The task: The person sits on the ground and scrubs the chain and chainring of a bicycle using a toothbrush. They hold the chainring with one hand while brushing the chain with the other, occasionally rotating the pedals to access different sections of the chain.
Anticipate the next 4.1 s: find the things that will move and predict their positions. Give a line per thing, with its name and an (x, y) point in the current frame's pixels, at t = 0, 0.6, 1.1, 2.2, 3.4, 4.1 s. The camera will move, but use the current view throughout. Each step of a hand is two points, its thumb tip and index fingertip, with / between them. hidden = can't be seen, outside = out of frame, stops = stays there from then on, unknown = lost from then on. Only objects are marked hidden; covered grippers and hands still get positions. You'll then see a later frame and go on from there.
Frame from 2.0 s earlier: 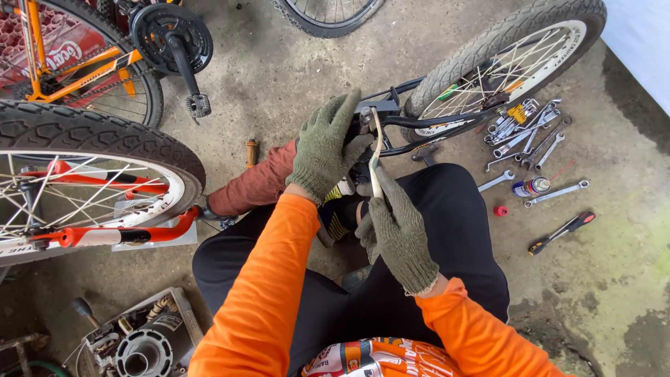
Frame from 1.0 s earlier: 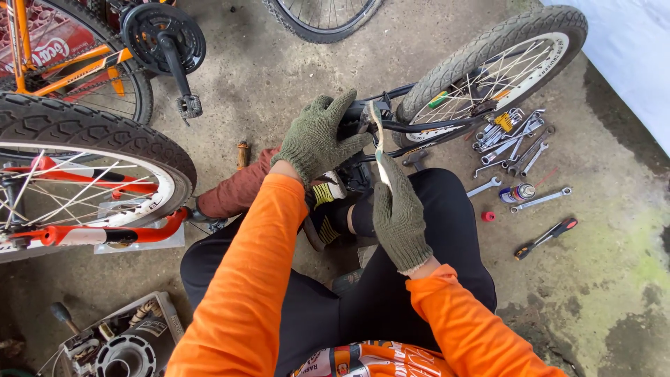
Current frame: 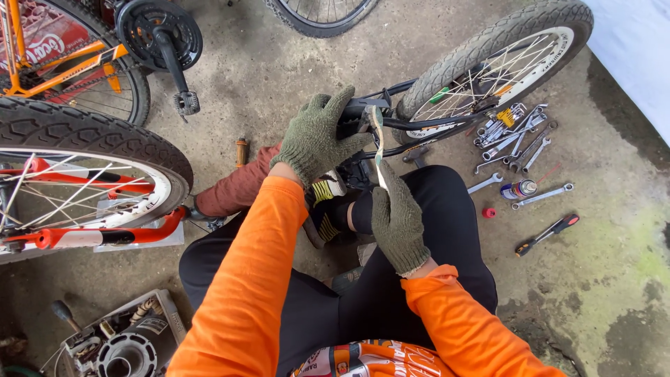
white and green toothbrush: (379, 152) (390, 141) (392, 139) (382, 132) (394, 145) (397, 152)
right hand: (377, 194)/(383, 167) (371, 174)/(383, 164) (399, 189)/(396, 152) (395, 183)/(386, 142) (403, 194)/(400, 161) (406, 199)/(399, 163)

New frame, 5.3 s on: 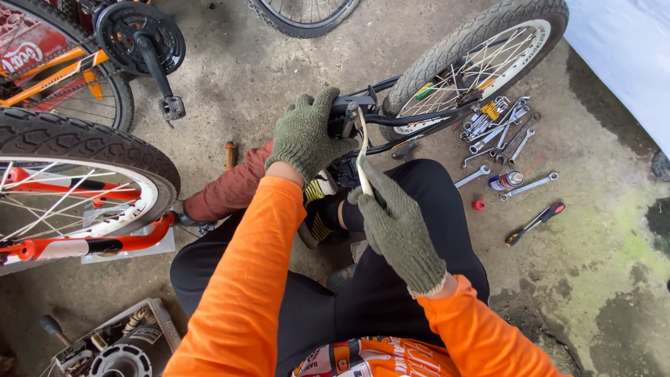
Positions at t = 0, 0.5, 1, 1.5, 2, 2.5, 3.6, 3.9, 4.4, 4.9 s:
white and green toothbrush: (363, 153) (349, 164) (349, 164) (349, 161) (348, 156) (346, 156) (339, 161) (341, 151) (345, 182) (363, 182)
black bicycle crank with chainring: (343, 124) (338, 131) (339, 130) (339, 129) (339, 128) (337, 128) (334, 128) (335, 128) (329, 139) (327, 144)
left hand: (351, 142)/(335, 92) (346, 144)/(330, 92) (344, 135)/(331, 91) (351, 141)/(330, 89) (346, 134)/(331, 88) (344, 139)/(331, 90) (338, 139)/(329, 87) (340, 138)/(333, 88) (297, 158)/(279, 127) (293, 166)/(283, 146)
right hand: (361, 202)/(360, 162) (354, 217)/(351, 180) (348, 222)/(349, 183) (352, 215)/(351, 176) (350, 208)/(348, 166) (347, 211)/(344, 168) (340, 214)/(337, 173) (345, 203)/(342, 164) (347, 214)/(345, 186) (372, 213)/(366, 187)

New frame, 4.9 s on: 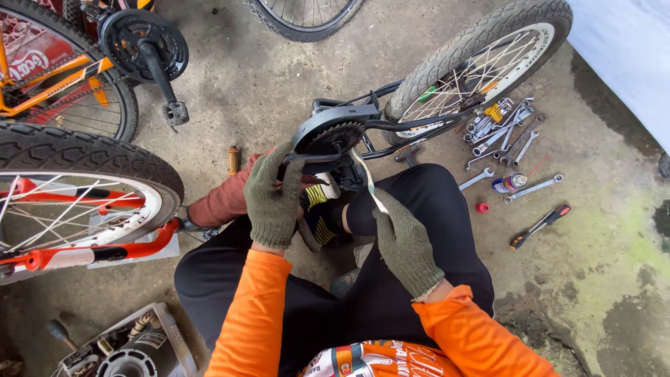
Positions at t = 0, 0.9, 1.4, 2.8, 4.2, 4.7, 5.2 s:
white and green toothbrush: (370, 182) (348, 171) (316, 194) (338, 194) (327, 198) (331, 194) (335, 188)
left hand: (301, 166)/(291, 145) (286, 187)/(278, 167) (287, 190)/(281, 170) (293, 189)/(288, 173) (296, 189)/(293, 176) (295, 186)/(292, 174) (289, 187)/(285, 180)
right hand: (378, 213)/(373, 187) (356, 209)/(350, 187) (333, 238)/(318, 210) (350, 225)/(343, 202) (339, 209)/(336, 223) (346, 201)/(330, 189) (348, 225)/(341, 207)

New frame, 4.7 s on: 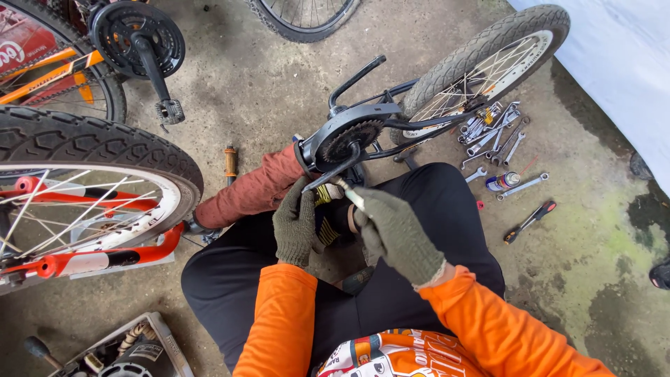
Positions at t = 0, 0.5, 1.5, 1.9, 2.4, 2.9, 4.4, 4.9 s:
white and green toothbrush: (353, 196) (350, 190) (366, 170) (367, 172) (361, 167) (360, 169) (366, 168) (364, 172)
black bicycle crank with chainring: (350, 145) (349, 143) (362, 134) (369, 134) (369, 135) (368, 135) (361, 137) (355, 141)
left hand: (309, 188)/(304, 176) (301, 190)/(296, 182) (338, 159)/(329, 134) (334, 162)/(340, 128) (337, 169)/(340, 128) (341, 162)/(342, 126) (340, 163)/(334, 133) (320, 180)/(318, 151)
right hand: (370, 202)/(350, 190) (365, 226)/(357, 208) (371, 211)/(366, 179) (370, 213)/(366, 178) (362, 220)/(361, 181) (358, 217)/(360, 180) (367, 207)/(367, 178) (368, 213)/(366, 180)

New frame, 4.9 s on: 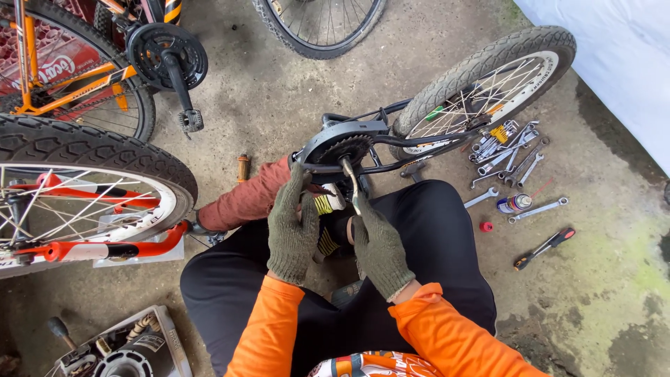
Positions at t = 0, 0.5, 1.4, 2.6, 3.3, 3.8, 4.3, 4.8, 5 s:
white and green toothbrush: (355, 187) (338, 197) (342, 191) (335, 201) (329, 204) (331, 206) (327, 209) (330, 209) (368, 181)
left hand: (304, 193)/(305, 165) (305, 219)/(285, 190) (309, 224)/(290, 194) (296, 218)/(292, 198) stops
right hand: (357, 227)/(356, 195) (350, 234)/(346, 205) (343, 222)/(345, 203) (352, 228)/(349, 203) (342, 230)/(339, 210) (350, 240)/(338, 209) (340, 236)/(332, 210) (342, 232)/(342, 208) (378, 210)/(375, 184)

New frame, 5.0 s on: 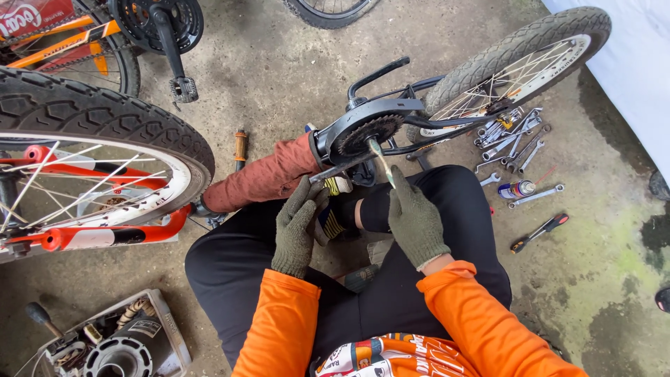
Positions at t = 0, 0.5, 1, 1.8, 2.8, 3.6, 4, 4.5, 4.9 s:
white and green toothbrush: (384, 164) (345, 190) (333, 193) (382, 166) (372, 159) (382, 151) (398, 137) (396, 141) (402, 136)
black bicycle crank with chainring: (365, 138) (365, 140) (366, 138) (366, 137) (386, 124) (369, 129) (365, 128) (366, 129) (359, 132)
left hand: (311, 203)/(306, 181) (312, 203)/(306, 181) (313, 202)/(307, 178) (321, 201)/(299, 171) (356, 141)/(360, 113) (373, 145)/(359, 113) (388, 133)/(365, 124) (370, 138)/(370, 118) (380, 144)/(378, 124)
right hand: (393, 194)/(393, 168) (363, 220)/(361, 197) (348, 225)/(346, 198) (384, 198)/(387, 172) (369, 199)/(366, 169) (388, 186)/(382, 154) (389, 167)/(401, 157) (394, 173)/(394, 168) (405, 181)/(401, 152)

